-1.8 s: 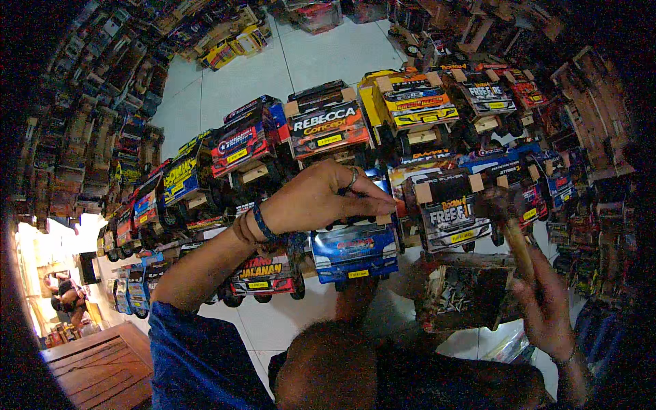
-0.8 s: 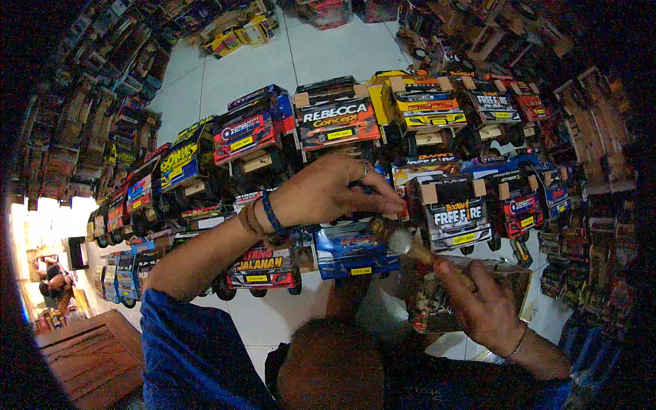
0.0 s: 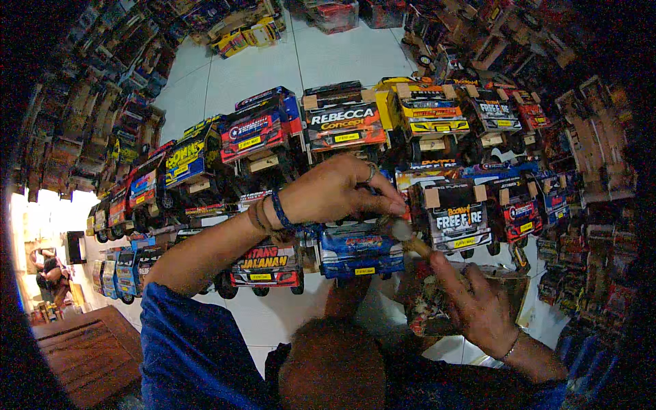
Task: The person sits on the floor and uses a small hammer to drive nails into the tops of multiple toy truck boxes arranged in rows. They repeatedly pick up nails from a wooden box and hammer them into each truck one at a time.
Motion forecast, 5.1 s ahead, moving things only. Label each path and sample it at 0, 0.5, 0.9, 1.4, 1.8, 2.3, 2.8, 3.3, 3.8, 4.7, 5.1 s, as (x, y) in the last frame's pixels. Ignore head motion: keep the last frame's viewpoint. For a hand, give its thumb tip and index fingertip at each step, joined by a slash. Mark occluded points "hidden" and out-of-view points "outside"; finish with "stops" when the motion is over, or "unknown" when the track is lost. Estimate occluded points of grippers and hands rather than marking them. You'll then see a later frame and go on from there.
small wooden-handled hammer: (422, 249) (521, 238) (559, 315) (492, 316) (526, 309) (503, 257) (507, 292) (494, 289) (463, 227) (387, 249) (392, 243)
small tan square piece: hidden hidden hidden hidden hidden (475, 233) (321, 216) (326, 217) (327, 217) stops
left hand: (393, 211)/(397, 206) (385, 211)/(388, 201) (358, 211)/(366, 195) (345, 205)/(351, 182) (391, 201)/(392, 182) (475, 237)/(470, 221) (322, 216)/(330, 204) stops
right hand: (453, 301)/(430, 265) (515, 282)/(537, 236) (561, 293)/(553, 294) (480, 297)/(481, 292) (515, 308)/(515, 301) (477, 285)/(492, 252) (550, 190)/(517, 206) (563, 202)/(521, 201) (463, 269)/(464, 228) (441, 293)/(408, 254) (441, 292)/(411, 250)

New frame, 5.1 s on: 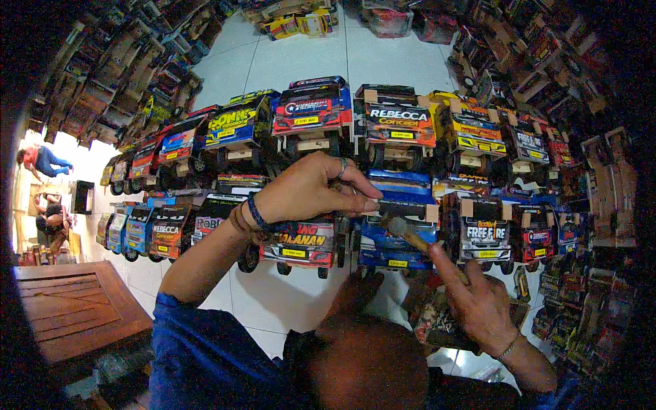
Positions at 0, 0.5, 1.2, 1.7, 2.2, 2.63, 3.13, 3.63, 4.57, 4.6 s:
small wooden-handled hammer: (420, 244) (488, 258) (519, 342) (492, 342) (491, 346) (497, 343) (538, 352) (547, 340) (516, 220) (507, 212)
small tan square piece: hidden hidden hidden hidden hidden hidden (456, 311) (402, 224) (337, 219) (337, 219)
left hand: (368, 207)/(373, 196) (366, 206)/(367, 197) (455, 304)/(458, 294) (442, 299)/(444, 297) (439, 299)/(443, 292) (442, 310)/(444, 305) (455, 317)/(464, 305) (405, 229)/(402, 214) (335, 214)/(345, 208) (335, 215)/(346, 209)
right hand: (456, 298)/(439, 253) (491, 297)/(506, 252) (516, 338)/(522, 324) (488, 336)/(494, 325) (487, 338)/(492, 325) (490, 341)/(496, 329) (563, 320)/(560, 310) (591, 304)/(593, 289) (490, 280)/(499, 235) (483, 278)/(491, 233)

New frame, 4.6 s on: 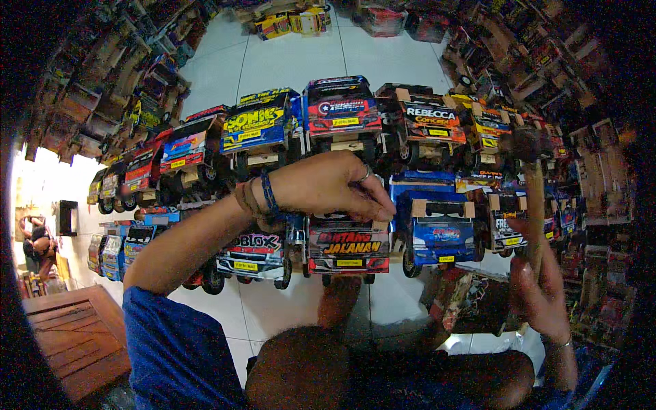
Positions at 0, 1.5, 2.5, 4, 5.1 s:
small wooden-handled hammer: (534, 205) (433, 239) (456, 241) (567, 305) (503, 321)
left hand: (382, 219)/(386, 212) (380, 209)/(388, 204) (386, 211)/(390, 210) (337, 223)/(354, 201) (340, 196)/(344, 181)
right hand: (522, 264)/(520, 224) (463, 281)/(447, 239) (469, 279)/(456, 241) (575, 276)/(573, 273) (485, 308)/(486, 306)

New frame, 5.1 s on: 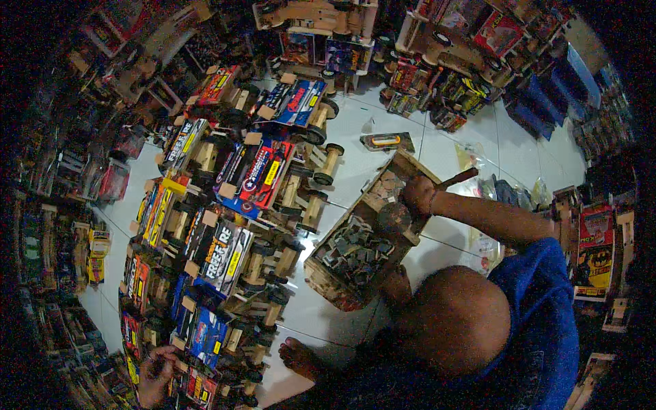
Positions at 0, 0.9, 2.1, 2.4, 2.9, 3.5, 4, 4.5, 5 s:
small wooden-handled hammer: (441, 186) (230, 254) (133, 395) (131, 320) (199, 327) (204, 357) (192, 350) (197, 358) (205, 357)
small tan square piece: hidden (209, 318) (182, 386) (182, 387) stops
left hand: (176, 363)/(173, 349) (202, 358)/(183, 326) (183, 381)/(180, 376) stops
right hand: (413, 203)/(412, 200) (235, 310)/(230, 288) outside/(143, 386) (157, 356)/(146, 315) (221, 352)/(209, 324) (238, 349)/(194, 359) (226, 345)/(185, 353) (234, 352)/(187, 365) (239, 355)/(197, 375)

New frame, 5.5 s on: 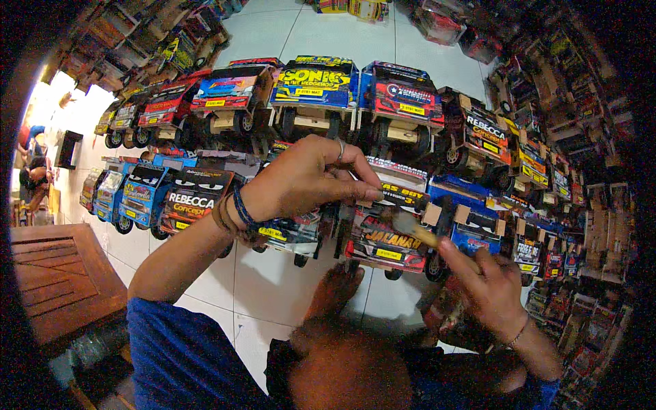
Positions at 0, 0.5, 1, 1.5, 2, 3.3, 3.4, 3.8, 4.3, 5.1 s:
small wooden-handled hammer: (428, 239) (537, 245) (558, 328) (513, 334) (504, 329) (509, 353) (510, 348) (545, 320) (577, 205) (486, 117)
small tan square piece: hidden hidden hidden hidden hidden (512, 212) (475, 139) (424, 88) (431, 95) (432, 97)
left hand: (372, 196)/(370, 189) (359, 195)/(355, 190) (472, 293)/(479, 278) (436, 304)/(435, 303) (441, 292)/(439, 287) (520, 207)/(510, 201) (485, 137)/(476, 134) (430, 79)/(423, 86) (435, 87)/(427, 91) (433, 90)/(426, 94)
right hand: (457, 288)/(442, 251) (514, 283)/(540, 232) (565, 311)/(568, 297) (510, 327)/(518, 317) (502, 326)/(508, 315) (551, 329)/(560, 319) (548, 327)/(550, 314) (554, 327)/(548, 319) (567, 239)/(560, 215) (496, 155)/(495, 134)

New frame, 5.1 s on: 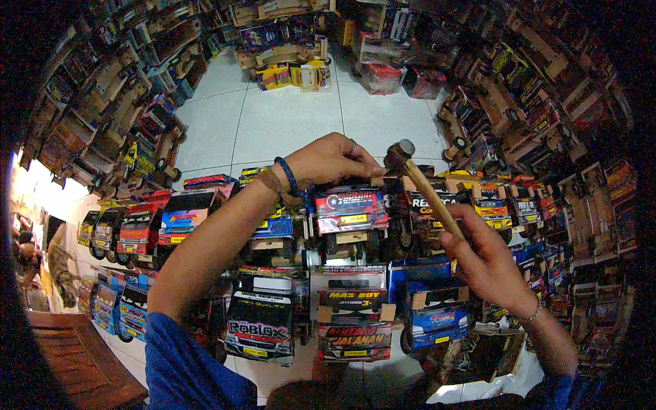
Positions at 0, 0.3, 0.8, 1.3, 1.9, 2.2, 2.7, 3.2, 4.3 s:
small wooden-handled hammer: (430, 197) (409, 194) (408, 195) (403, 197) (402, 195) (400, 196) (599, 271) (541, 374) (515, 359)
small tan square piece: (377, 180) (377, 181) (376, 183) (375, 183) (377, 183) (376, 184) (364, 177) hidden hidden
left hand: (376, 175)/(371, 177) (373, 175)/(371, 174) (365, 173)/(369, 173) (367, 174)/(371, 173) (369, 175)/(373, 173) (365, 177)/(370, 175) (368, 168)/(366, 170) (329, 167)/(344, 144) (347, 143)/(360, 117)
right hand: (445, 236)/(443, 210) (435, 236)/(428, 192) (434, 237)/(426, 188) (436, 244)/(422, 199) (436, 247)/(422, 201) (435, 248)/(422, 201) (594, 275)/(601, 242) (542, 353)/(538, 359) (504, 358)/(506, 357)

